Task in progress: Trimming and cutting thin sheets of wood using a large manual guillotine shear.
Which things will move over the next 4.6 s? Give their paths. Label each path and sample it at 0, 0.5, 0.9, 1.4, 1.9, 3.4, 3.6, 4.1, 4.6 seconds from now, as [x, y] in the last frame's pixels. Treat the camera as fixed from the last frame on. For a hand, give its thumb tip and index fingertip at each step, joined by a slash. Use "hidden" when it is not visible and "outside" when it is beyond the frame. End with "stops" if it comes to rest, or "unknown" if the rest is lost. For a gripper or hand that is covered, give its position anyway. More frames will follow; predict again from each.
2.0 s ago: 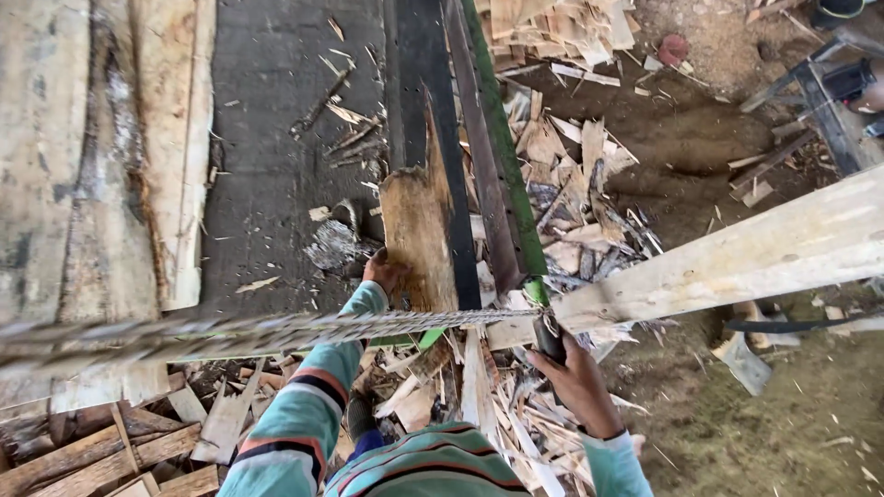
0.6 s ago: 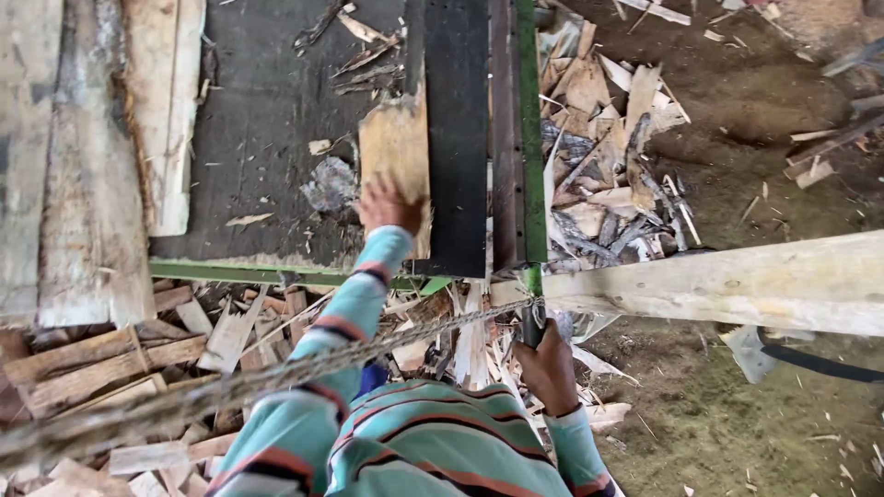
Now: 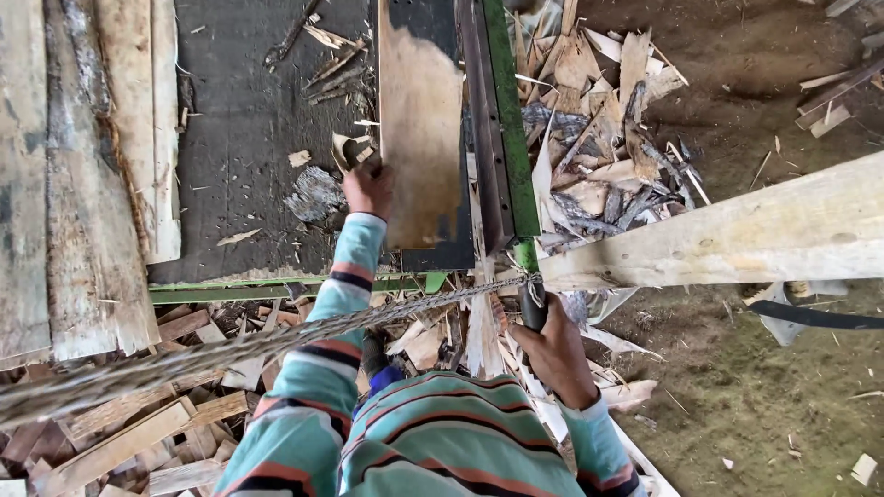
green guillotine blade arm with handle: [500, 131] [498, 139] [505, 142] [509, 138] [518, 143] [513, 81] [541, 137] [511, 162] [464, 140]
short tan veneer piece: [420, 138] [443, 163] [447, 155] [417, 200] [411, 204] [219, 315] hidden hidden hidden
left hand: [387, 170]/[386, 164] [437, 191]/[418, 175] [442, 188]/[423, 171] [395, 210]/[392, 190] [372, 188]/[373, 170] [187, 370]/[182, 359] [103, 360]/[96, 351] [296, 405]/[300, 404] [372, 449]/[370, 443]
right hand: [514, 333]/[522, 317] [509, 328]/[529, 307] [514, 329]/[533, 306] [522, 333]/[541, 310] [531, 334]/[551, 311] [531, 311]/[543, 306] [528, 307]/[545, 308] [513, 318]/[522, 299] [537, 339]/[540, 308]

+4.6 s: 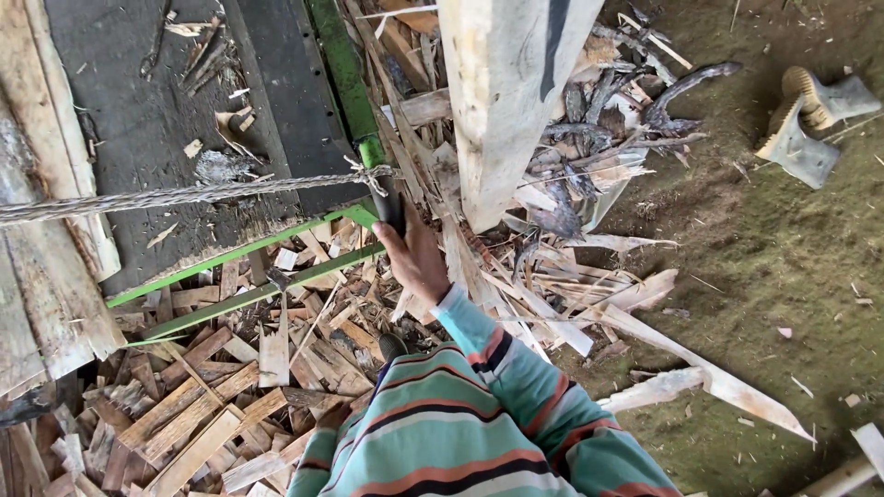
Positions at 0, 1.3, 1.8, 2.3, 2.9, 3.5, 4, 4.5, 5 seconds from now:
green guillotine blade arm with handle: [338, 76] outside stops
left hand: [353, 393]/[356, 390] [63, 414]/[60, 424] outside outside outside [72, 414]/[56, 415] [79, 380]/[19, 353] outside outside

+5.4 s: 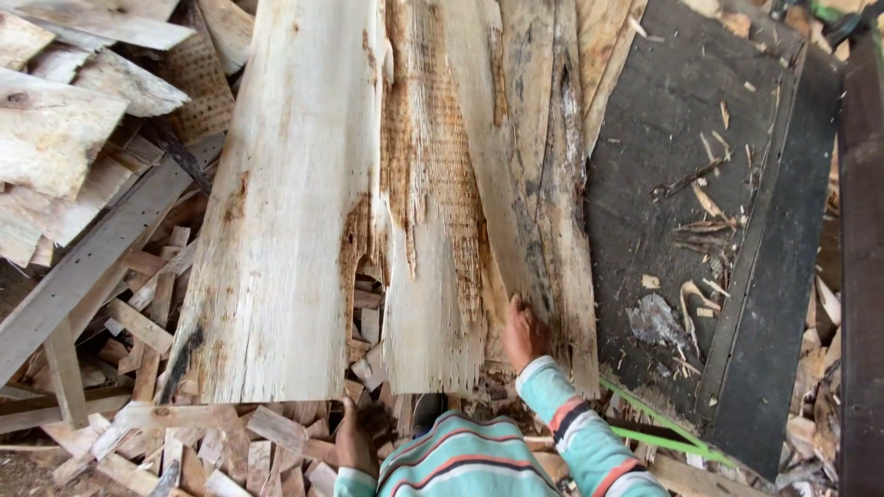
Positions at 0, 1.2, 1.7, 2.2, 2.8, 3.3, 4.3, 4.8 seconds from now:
green guillotine blade arm with handle: [863, 262] [863, 262] [863, 262] [863, 262] [863, 262] [859, 316] [881, 327] [806, 327]
long narrow veneer strip: [497, 166] [569, 228] [654, 326] [751, 394] [764, 369] [785, 379] [784, 338] [781, 349]
left hand: [342, 400]/[376, 399] [552, 258]/[554, 264] [636, 320]/[636, 312] [686, 456]/[673, 423] [639, 439]/[630, 418] [680, 474]/[667, 452] [709, 415]/[704, 387] [692, 407]/[693, 387]

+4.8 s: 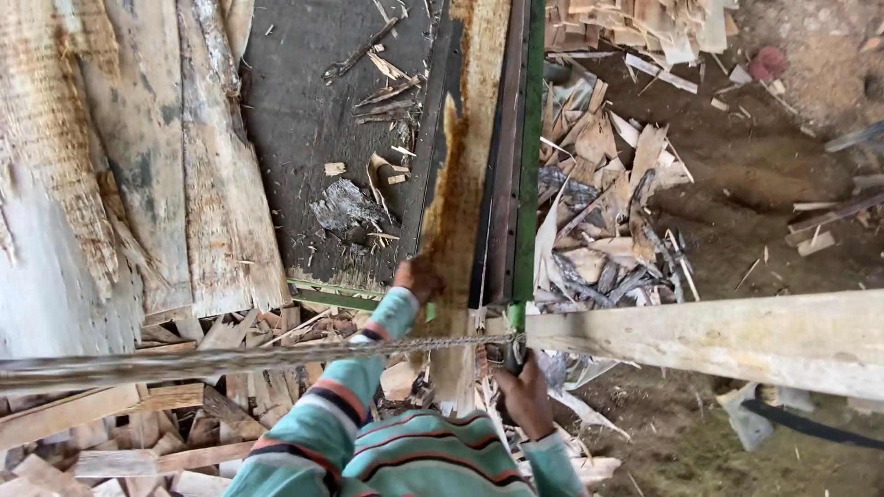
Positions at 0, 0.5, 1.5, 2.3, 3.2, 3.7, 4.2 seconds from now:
green guillotine blade arm with handle: [515, 159] [529, 142] [538, 135] [523, 140] [527, 140] [514, 157] [518, 182]
long narrow veneer strip: [460, 186] [435, 153] [443, 184] [468, 212] [474, 203] stops
left hand: [438, 272]/[440, 254] [425, 288]/[403, 244] [405, 268]/[401, 249] [439, 292]/[446, 275] [451, 290]/[448, 260] [456, 289]/[450, 260] [447, 281]/[445, 253]
right hand: [498, 369]/[508, 353] [515, 361]/[529, 351] [516, 366]/[527, 356] [524, 361]/[528, 353] [533, 360]/[538, 351] [505, 362]/[520, 353] [491, 368]/[503, 354]

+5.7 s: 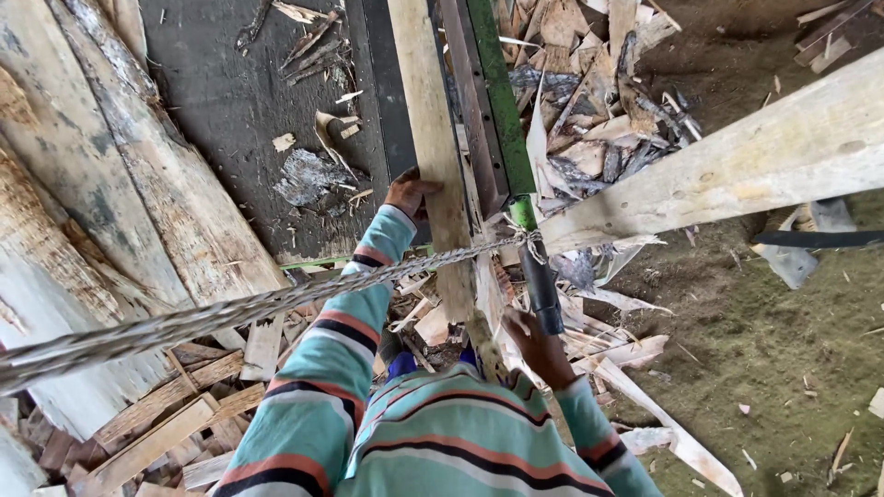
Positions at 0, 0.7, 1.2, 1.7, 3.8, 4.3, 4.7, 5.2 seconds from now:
green guillotine blade arm with handle: [488, 110] [488, 110] [488, 110] [460, 80] [417, 5] stops
long narrow veneer strip: [437, 152] [398, 162] [220, 210] [238, 206] hidden hidden hidden hidden
ragged brown-patterned veneer sheet: [41, 235] [41, 235] [41, 235] [41, 235] [41, 235] outside outside outside
long pale veneer sheet with rust stains: [69, 338] [69, 338] [69, 338] [69, 338] [69, 338] [69, 338] [69, 338] [28, 261]
left hand: [437, 182]/[433, 165] [364, 133]/[380, 128] [257, 200]/[252, 194] [270, 200]/[259, 200] [124, 287]/[71, 295] [53, 289]/[71, 292] [57, 288]/[75, 283] [244, 313]/[247, 303]
right hand: [502, 328]/[500, 313] [521, 338]/[524, 321] [571, 250]/[552, 245] [542, 275]/[552, 241] unknown

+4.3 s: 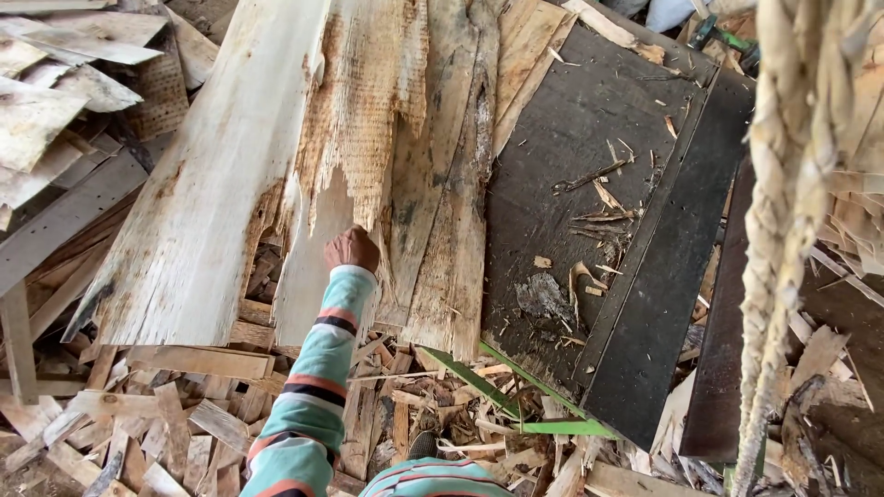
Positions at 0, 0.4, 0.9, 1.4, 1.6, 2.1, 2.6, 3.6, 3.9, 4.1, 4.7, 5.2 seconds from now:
green guillotine blade arm with handle: [725, 304] [725, 304] [725, 304] [725, 304] [725, 304] [725, 304] [725, 304] [725, 304] [725, 304] [725, 304] [778, 321] [766, 328]
ragged brown-patterned veneer sheet: [366, 110] [376, 115] [519, 172] [544, 187] [598, 201] [604, 252] [638, 294] [678, 256] [616, 270] [617, 271] [636, 282] [644, 264]
long pale veneer sheet with rust stains: [318, 248] [318, 248] [398, 225] [409, 218] [415, 210] [425, 243] stops
left hand: [362, 238]/[363, 246] [398, 251]/[402, 254] [499, 366]/[500, 360] [429, 282]/[414, 253] [425, 281]/[413, 255] [454, 297]/[439, 272] [560, 386]/[556, 384] [557, 364]/[590, 383] [559, 392]/[544, 380] [565, 397]/[556, 371] [567, 388]/[561, 371] [598, 357]/[592, 325]

